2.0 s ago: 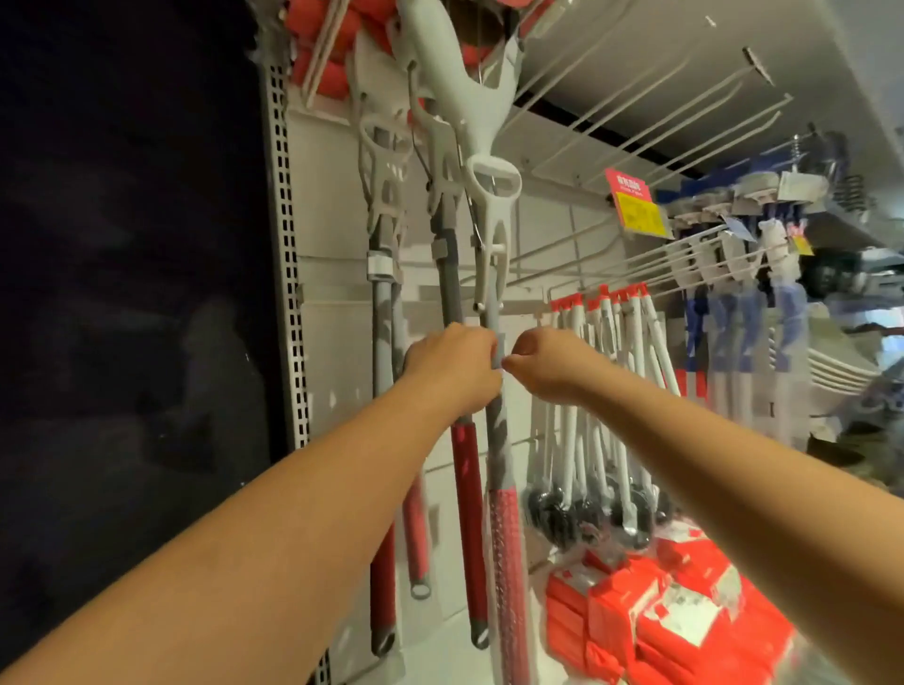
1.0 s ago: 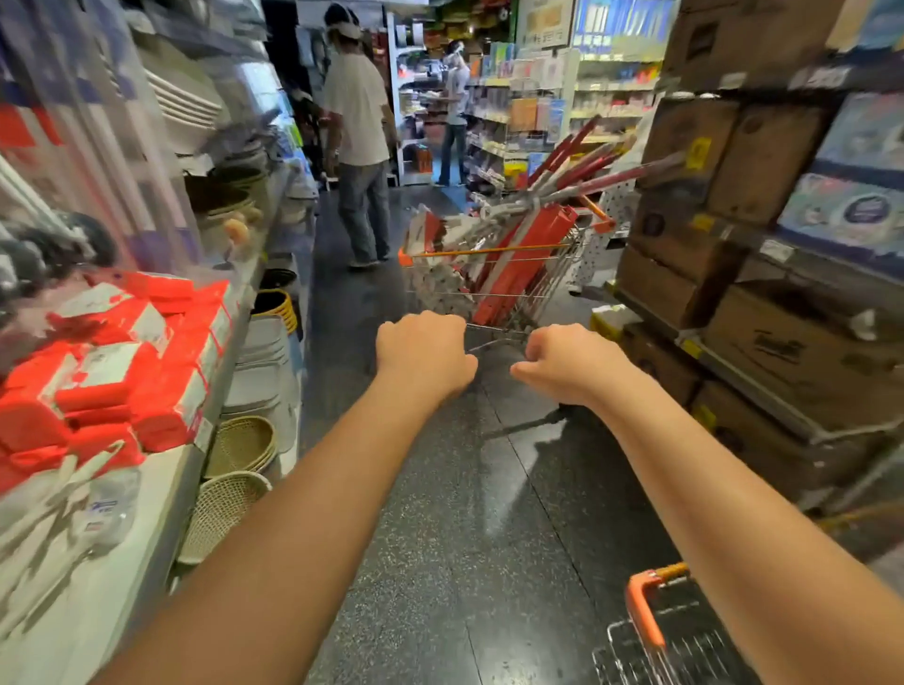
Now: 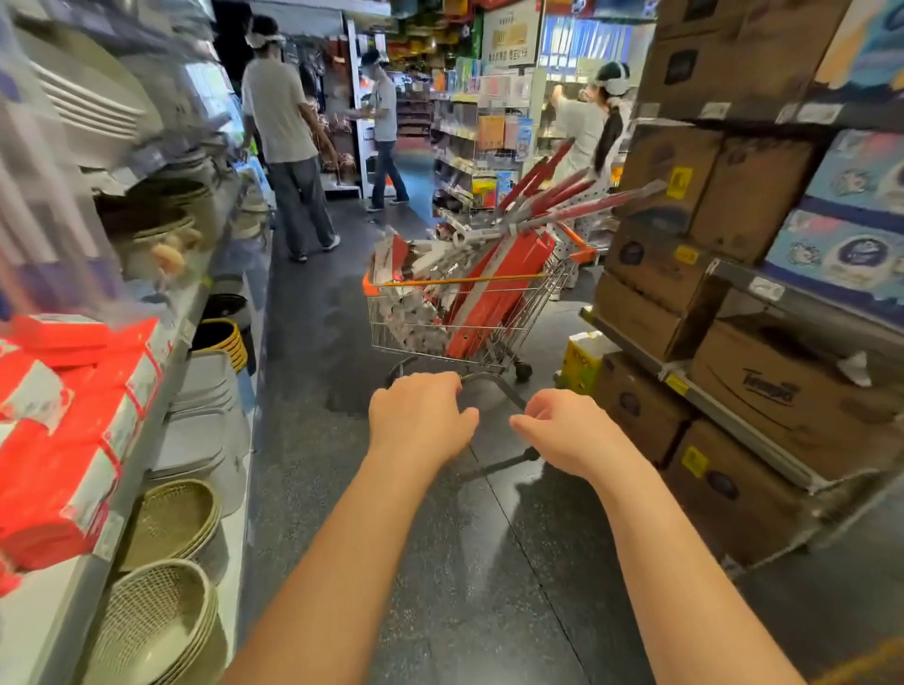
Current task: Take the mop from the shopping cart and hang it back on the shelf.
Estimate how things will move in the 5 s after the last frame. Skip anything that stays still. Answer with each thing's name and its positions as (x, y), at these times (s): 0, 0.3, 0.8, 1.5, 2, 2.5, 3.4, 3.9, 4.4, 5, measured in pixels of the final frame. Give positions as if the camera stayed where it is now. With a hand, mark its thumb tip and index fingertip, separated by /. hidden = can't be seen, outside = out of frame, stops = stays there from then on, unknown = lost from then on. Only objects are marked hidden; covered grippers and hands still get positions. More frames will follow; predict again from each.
sponge mop with white Y-shaped neck: (511, 232) (511, 232) (511, 232) (511, 232) (511, 232) (511, 232) (465, 239) (472, 196) (473, 149) (444, 95)
left hand: (474, 399)/(459, 382) (427, 344)/(417, 337) (467, 264)/(455, 264) (484, 229)/(475, 233) (461, 209)/(454, 212) (463, 219)/(453, 223) (453, 237)/(453, 239) (449, 188)/(453, 192) (435, 148)/(435, 144) (371, 98)/(379, 94)
right hand: (508, 413)/(525, 421) (451, 357)/(467, 366) (487, 272)/(495, 278) (500, 233)/(502, 240) (476, 208)/(480, 214) (469, 216)/(470, 221) (459, 227)/(463, 236) (460, 186)/(471, 198) (440, 144)/(444, 154) (377, 96)/(380, 102)

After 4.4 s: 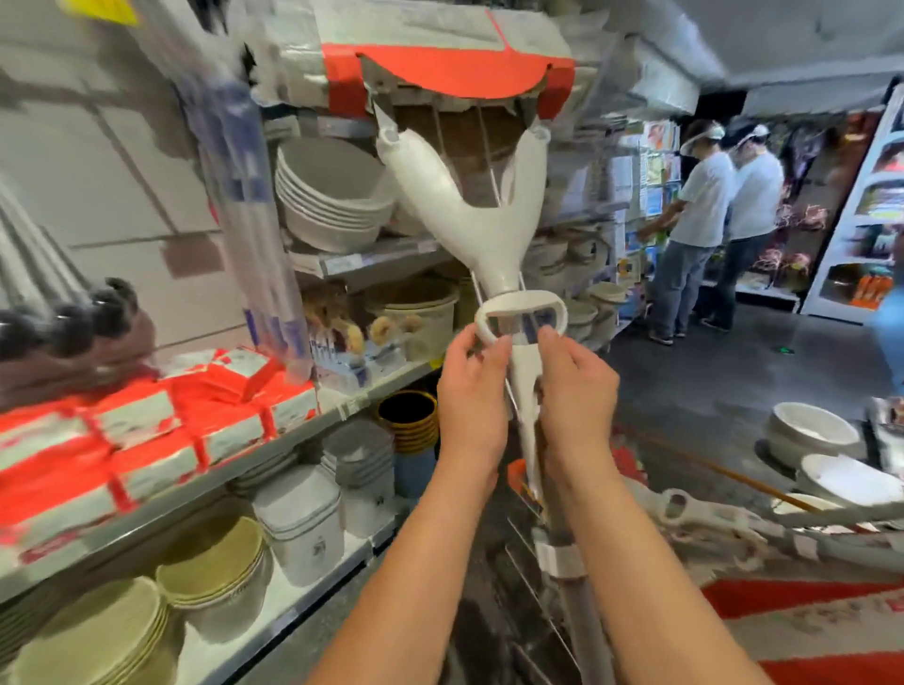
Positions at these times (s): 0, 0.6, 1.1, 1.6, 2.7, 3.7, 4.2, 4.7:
sponge mop with white Y-shaped neck: (528, 395) (361, 258) (355, 160) (172, 92) outside outside outside outside
left hand: (504, 339)/(505, 330) (340, 216)/(361, 209) (328, 119)/(342, 110) (130, 35)/(151, 26) outside outside outside outside
right hand: (542, 329)/(523, 359) (378, 211)/(359, 225) (359, 120)/(345, 131) (172, 42)/(152, 47) outside outside outside outside

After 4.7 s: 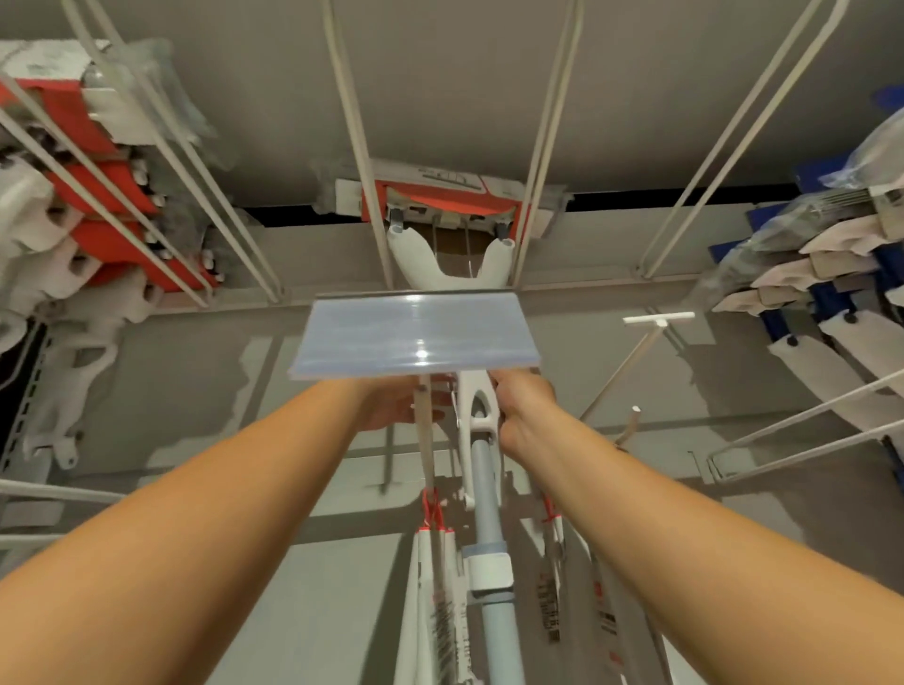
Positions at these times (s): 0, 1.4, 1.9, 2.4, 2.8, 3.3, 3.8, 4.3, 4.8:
sponge mop with white Y-shaped neck: (479, 417) (482, 549) stops
left hand: (450, 373)/(463, 381) (414, 559)/(434, 542) outside unknown
right hand: (475, 366)/(471, 369) (486, 519)/(490, 541) outside unknown

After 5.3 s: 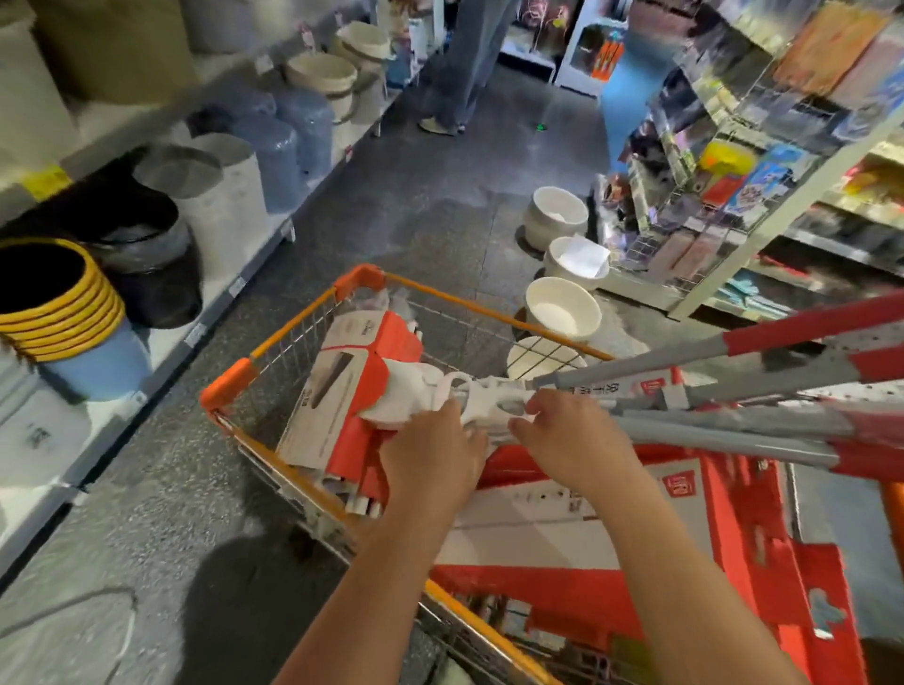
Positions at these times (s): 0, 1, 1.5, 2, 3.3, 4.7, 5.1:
sponge mop with narrow white neck and red grip: (558, 417) (534, 399) (546, 390) (560, 457) hidden hidden hidden
left hand: (483, 422)/(458, 412) (499, 405)/(502, 407) (511, 394)/(526, 400) (466, 406)/(493, 393) unknown
right hand: (514, 413)/(524, 407) (501, 393)/(516, 396) (517, 372)/(528, 363) (499, 387)/(553, 399) unknown

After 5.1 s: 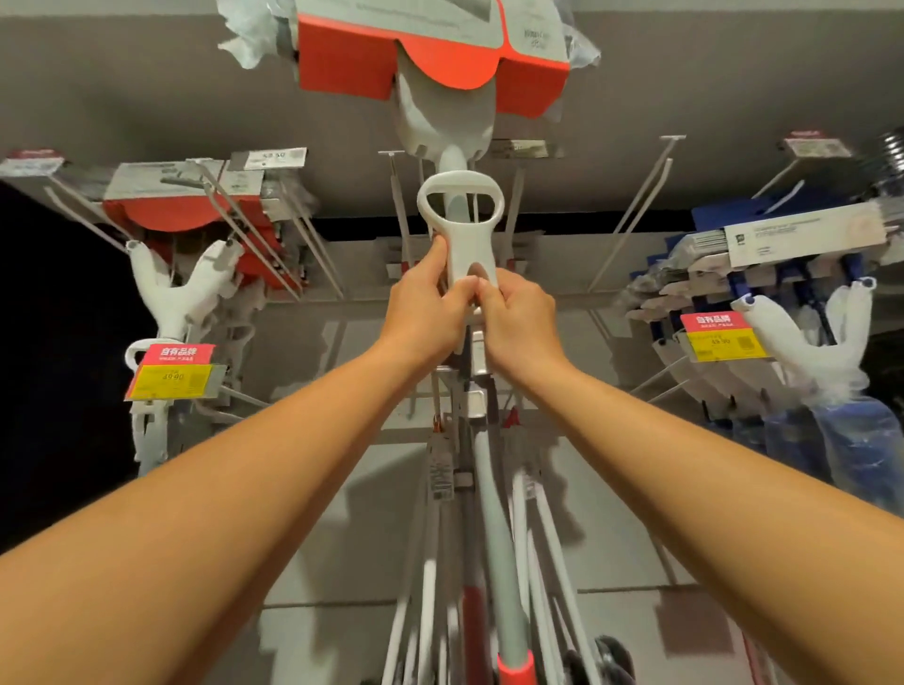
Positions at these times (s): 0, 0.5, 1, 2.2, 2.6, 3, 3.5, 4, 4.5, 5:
sponge mop with narrow white neck and red grip: (473, 311) (480, 281) (469, 284) (458, 339) (464, 355) (464, 361) (465, 403) stops
left hand: (475, 270)/(468, 223) (477, 245)/(474, 212) (463, 256)/(476, 247) (452, 323)/(454, 318) (456, 340)/(460, 328) unknown
right hand: (479, 267)/(460, 288) (488, 246)/(472, 271) (477, 256)/(463, 277) (461, 321)/(457, 336) (466, 339)/(458, 342) (461, 349)/(461, 339) (472, 469)/(474, 466) (491, 599)/(510, 607) outside unknown

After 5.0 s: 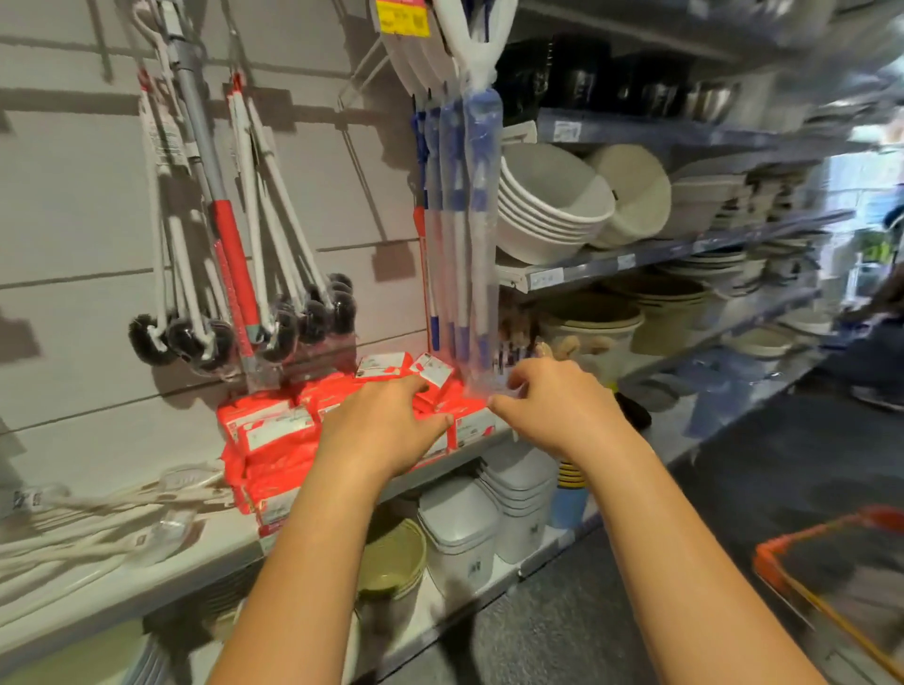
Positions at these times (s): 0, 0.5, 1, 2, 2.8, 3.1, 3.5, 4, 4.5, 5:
left hand: (452, 409)/(431, 375) (573, 470)/(556, 435) (663, 532)/(655, 489) outside outside outside outside outside outside outside
right hand: (486, 391)/(502, 384) (610, 469)/(626, 471) (695, 553)/(727, 562) outside outside outside outside outside outside outside

